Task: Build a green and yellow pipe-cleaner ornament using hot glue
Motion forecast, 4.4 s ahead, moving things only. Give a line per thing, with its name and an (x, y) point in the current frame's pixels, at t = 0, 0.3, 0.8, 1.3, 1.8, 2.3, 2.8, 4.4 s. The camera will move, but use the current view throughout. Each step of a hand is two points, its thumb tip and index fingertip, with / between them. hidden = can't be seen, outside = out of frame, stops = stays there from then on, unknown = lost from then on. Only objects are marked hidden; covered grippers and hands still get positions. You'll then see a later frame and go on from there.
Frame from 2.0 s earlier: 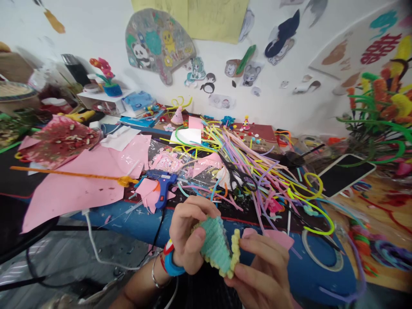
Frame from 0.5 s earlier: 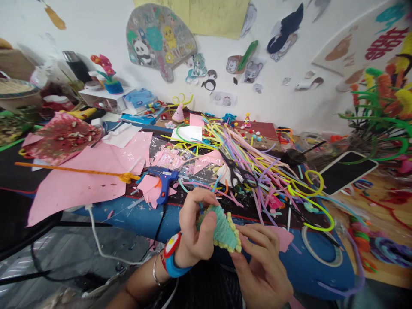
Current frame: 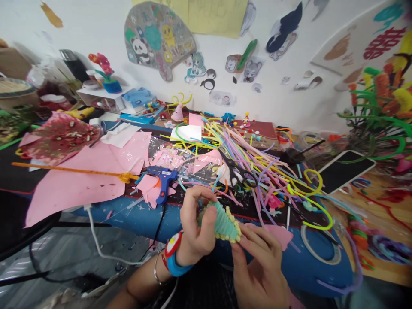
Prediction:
green and yellow pipe-cleaner ornament: (224, 223) (224, 222) (219, 225) (216, 239) (216, 244) (212, 251) (207, 258) (207, 257)
left hand: (211, 205)/(214, 200) (209, 206)/(211, 201) (207, 207)/(206, 203) (206, 226)/(205, 220) (205, 232)/(206, 222) (200, 252)/(203, 232) (187, 281)/(194, 250) (194, 255)/(198, 233)
right hand: (237, 239)/(238, 239) (236, 240)/(234, 239) (231, 240)/(230, 241) (228, 254)/(231, 255) (226, 260)/(227, 256) unknown

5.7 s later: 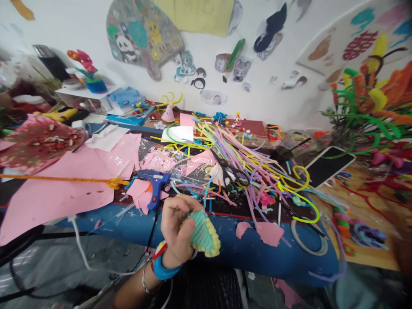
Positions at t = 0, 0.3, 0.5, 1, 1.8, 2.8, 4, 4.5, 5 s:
green and yellow pipe-cleaner ornament: (203, 233) (215, 235) (225, 253) (223, 254) (257, 249) (259, 268) (264, 288) (264, 287) (262, 278)
left hand: (193, 217)/(188, 211) (198, 215)/(203, 217) (207, 215)/(217, 222) (221, 203)/(229, 223) (234, 255)/(240, 249) (235, 274)/(250, 277) (229, 293)/(247, 298) (233, 293)/(249, 300) (235, 283)/(248, 287)

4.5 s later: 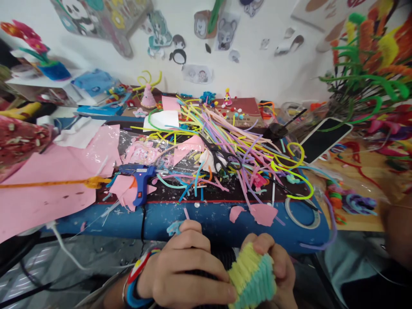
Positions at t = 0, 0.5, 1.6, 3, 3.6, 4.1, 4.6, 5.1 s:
green and yellow pipe-cleaner ornament: (252, 278) (251, 267) (245, 256) (239, 230) (234, 219) (233, 221) (230, 224) (226, 225)
left hand: (215, 295)/(235, 295) (219, 282)/(234, 282) (226, 276)/(229, 274) (219, 236)/(224, 226) (213, 224)/(219, 216) (215, 233)/(205, 211) (213, 233)/(204, 210) (209, 215)/(210, 207)
right hand: (268, 298)/(271, 279) (262, 280)/(265, 264) unknown

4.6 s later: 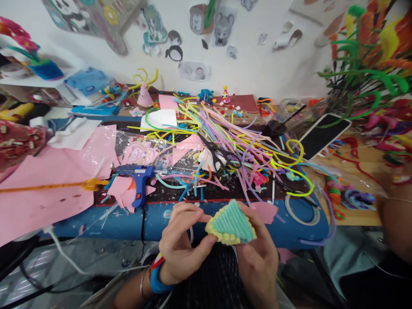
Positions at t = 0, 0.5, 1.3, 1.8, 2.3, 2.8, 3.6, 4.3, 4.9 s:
green and yellow pipe-cleaner ornament: (230, 224) (227, 225) (231, 224) (229, 224) (228, 223) (236, 236) (242, 264) (243, 274) (244, 275)
left hand: (214, 234)/(204, 211) (209, 216)/(210, 208) (220, 225)/(231, 224) (217, 226)/(229, 224) (219, 225)/(226, 224) (207, 237)/(205, 220) (218, 265)/(216, 259) (215, 273)/(219, 267) (217, 284)/(222, 270)
right hand: (243, 242)/(244, 210) (241, 239)/(235, 209) (240, 223)/(236, 208) (235, 225)/(236, 209) (234, 225)/(237, 209) (245, 251)/(256, 225) (252, 280)/(276, 268) (232, 272)/(259, 264) (269, 295)/(282, 287)

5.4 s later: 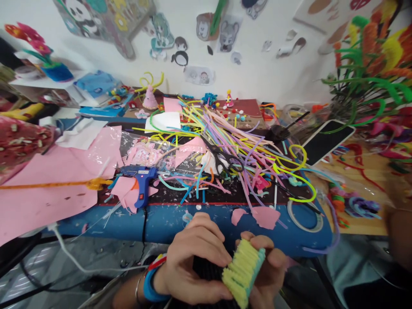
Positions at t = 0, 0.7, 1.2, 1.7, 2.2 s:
green and yellow pipe-cleaner ornament: (243, 271) (260, 263) (251, 229) (247, 238) (231, 234)
left hand: (239, 308)/(230, 268) (255, 298)/(244, 216) (254, 265)/(233, 209) (245, 257)/(236, 224) (216, 238)/(215, 233)
right hand: (245, 280)/(268, 265) (269, 266)/(237, 225) (252, 245)/(245, 234) (253, 245)/(239, 236) (303, 254)/(295, 268)

